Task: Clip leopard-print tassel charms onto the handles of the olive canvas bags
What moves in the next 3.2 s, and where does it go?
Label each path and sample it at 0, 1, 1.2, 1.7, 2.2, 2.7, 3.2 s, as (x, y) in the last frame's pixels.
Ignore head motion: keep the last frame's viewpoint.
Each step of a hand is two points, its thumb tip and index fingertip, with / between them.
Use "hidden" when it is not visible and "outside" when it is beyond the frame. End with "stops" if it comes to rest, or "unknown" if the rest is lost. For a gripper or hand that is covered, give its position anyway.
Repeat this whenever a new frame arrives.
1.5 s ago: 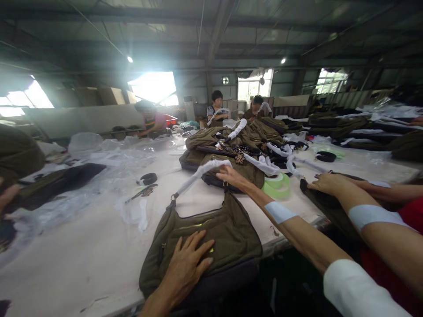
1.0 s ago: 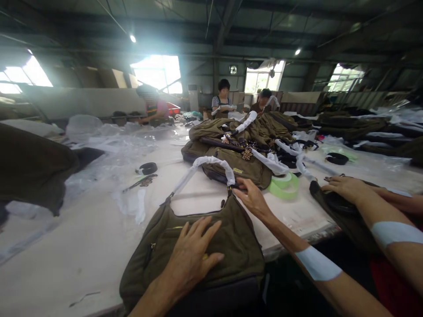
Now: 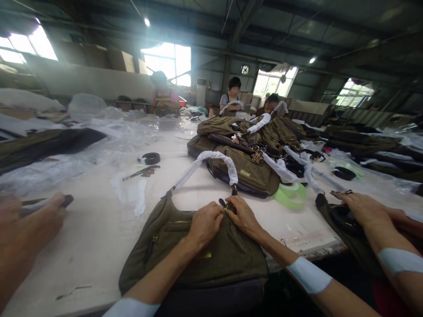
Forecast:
olive canvas bag with white-wrapped handle: (195, 253) (197, 254) (201, 249) (190, 252) (176, 256) stops
right hand: (231, 210)/(227, 201) (234, 195)/(235, 196) (227, 189)/(227, 186) (155, 186)/(157, 189) (75, 286)/(88, 288) (6, 213)/(39, 213) (90, 173)/(93, 176)

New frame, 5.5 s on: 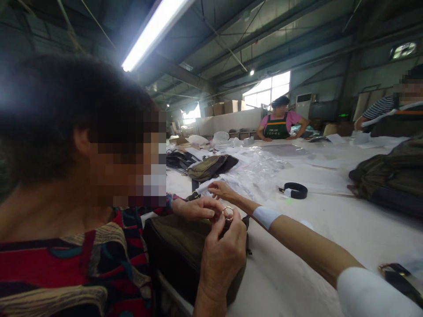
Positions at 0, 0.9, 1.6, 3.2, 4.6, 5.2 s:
left hand: (227, 218)/(239, 210) outside outside unknown

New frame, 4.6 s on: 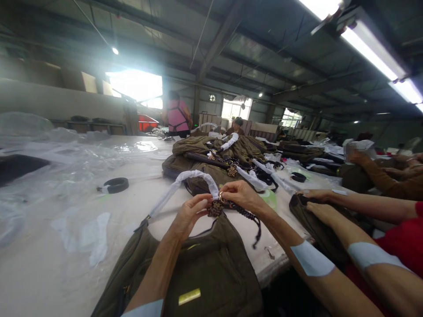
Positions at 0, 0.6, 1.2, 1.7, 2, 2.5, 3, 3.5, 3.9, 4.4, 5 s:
leopard-print tassel charm: (217, 208) (213, 216) (216, 221) (216, 219) (218, 223) (219, 219) (220, 217) (219, 216) (217, 216) (217, 216) (254, 219)
left hand: (206, 201)/(210, 197) (214, 206)/(215, 206) (216, 207)/(218, 206) (215, 209)/(215, 209) (216, 209)/(216, 209) (216, 206)/(218, 210) (218, 210)/(218, 211) (217, 209)/(219, 212) (216, 209)/(217, 212) (215, 206)/(216, 209) (222, 209)/(220, 211)
right hand: (221, 196)/(219, 198) (222, 216)/(218, 212) (227, 206)/(221, 205) (224, 213)/(221, 212) (222, 211)/(219, 208) (221, 206)/(219, 208) (220, 206)/(217, 203) (218, 213)/(214, 204) (216, 216)/(212, 206) (217, 213)/(214, 204) (250, 212)/(245, 204)

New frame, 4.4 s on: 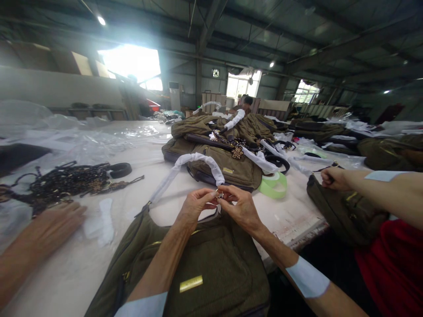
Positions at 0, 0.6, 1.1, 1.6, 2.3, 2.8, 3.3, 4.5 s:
leopard-print tassel charm: (220, 203) (262, 205) (239, 200) (240, 201) (241, 197) (240, 196) (242, 197) (248, 206)
left hand: (217, 192)/(219, 195) (226, 193)/(224, 195) (237, 198)/(235, 192) (236, 197)/(234, 191) (236, 197)/(234, 191) (238, 196)/(233, 189) (238, 196)/(232, 189) (239, 198)/(234, 192)
right hand: (220, 199)/(216, 190) (257, 198)/(252, 189) (238, 197)/(235, 190) (238, 197)/(236, 191) (241, 196)/(236, 187) (240, 197)/(236, 189) (242, 196)/(237, 187) (243, 196)/(237, 191)

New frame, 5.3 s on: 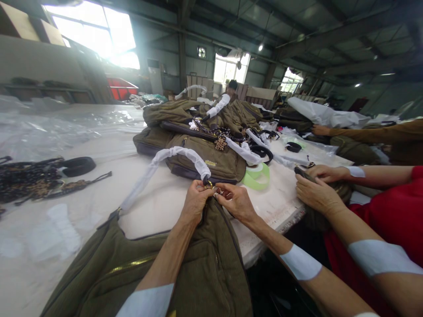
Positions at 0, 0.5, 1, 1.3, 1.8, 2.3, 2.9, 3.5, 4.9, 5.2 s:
leopard-print tassel charm: (219, 195) (220, 194) (222, 195) (221, 194) (220, 194) (222, 195) (217, 188) (216, 187) (214, 191) (214, 194)
left hand: (217, 190)/(208, 185) (216, 190)/(207, 185) (217, 191)/(207, 185) (219, 192)/(209, 186) (219, 193)/(211, 186) (217, 193)/(210, 187) (214, 190)/(212, 187) (211, 190)/(210, 189) (207, 191)/(206, 191) (205, 187)/(205, 185)
right hand: (219, 196)/(214, 186) (218, 196)/(213, 186) (219, 196)/(214, 186) (219, 193)/(216, 183) (220, 188)/(218, 180) (221, 189)/(214, 181) (219, 185)/(212, 179) (216, 184)/(209, 181) (215, 189)/(207, 183) (215, 192)/(207, 186)

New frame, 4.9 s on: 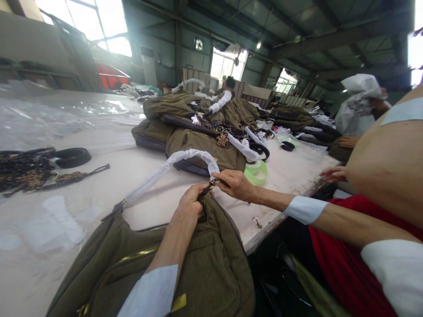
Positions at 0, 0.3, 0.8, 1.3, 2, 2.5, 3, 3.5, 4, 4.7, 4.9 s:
leopard-print tassel charm: (217, 184) (218, 187) (229, 196) (228, 200) (223, 199) (222, 196) (222, 195) (219, 190) (222, 194) stops
left hand: (210, 184)/(210, 185) (209, 180)/(209, 179) (220, 182)/(215, 177) (220, 182)/(215, 176) (217, 181)/(210, 176) (215, 180)/(207, 176) (215, 181)/(210, 177) (215, 181)/(209, 177) (211, 182)/(210, 175) (215, 183)/(211, 176) (215, 183)/(211, 176)
right hand: (218, 182)/(211, 177) (219, 185)/(211, 179) (227, 185)/(218, 179) (222, 187)/(225, 189) (223, 191)/(218, 187) (223, 186)/(218, 182) (219, 179)/(217, 179) (215, 189)/(213, 178) (218, 187)/(214, 181) (220, 185)/(216, 181) (218, 187)/(216, 178)

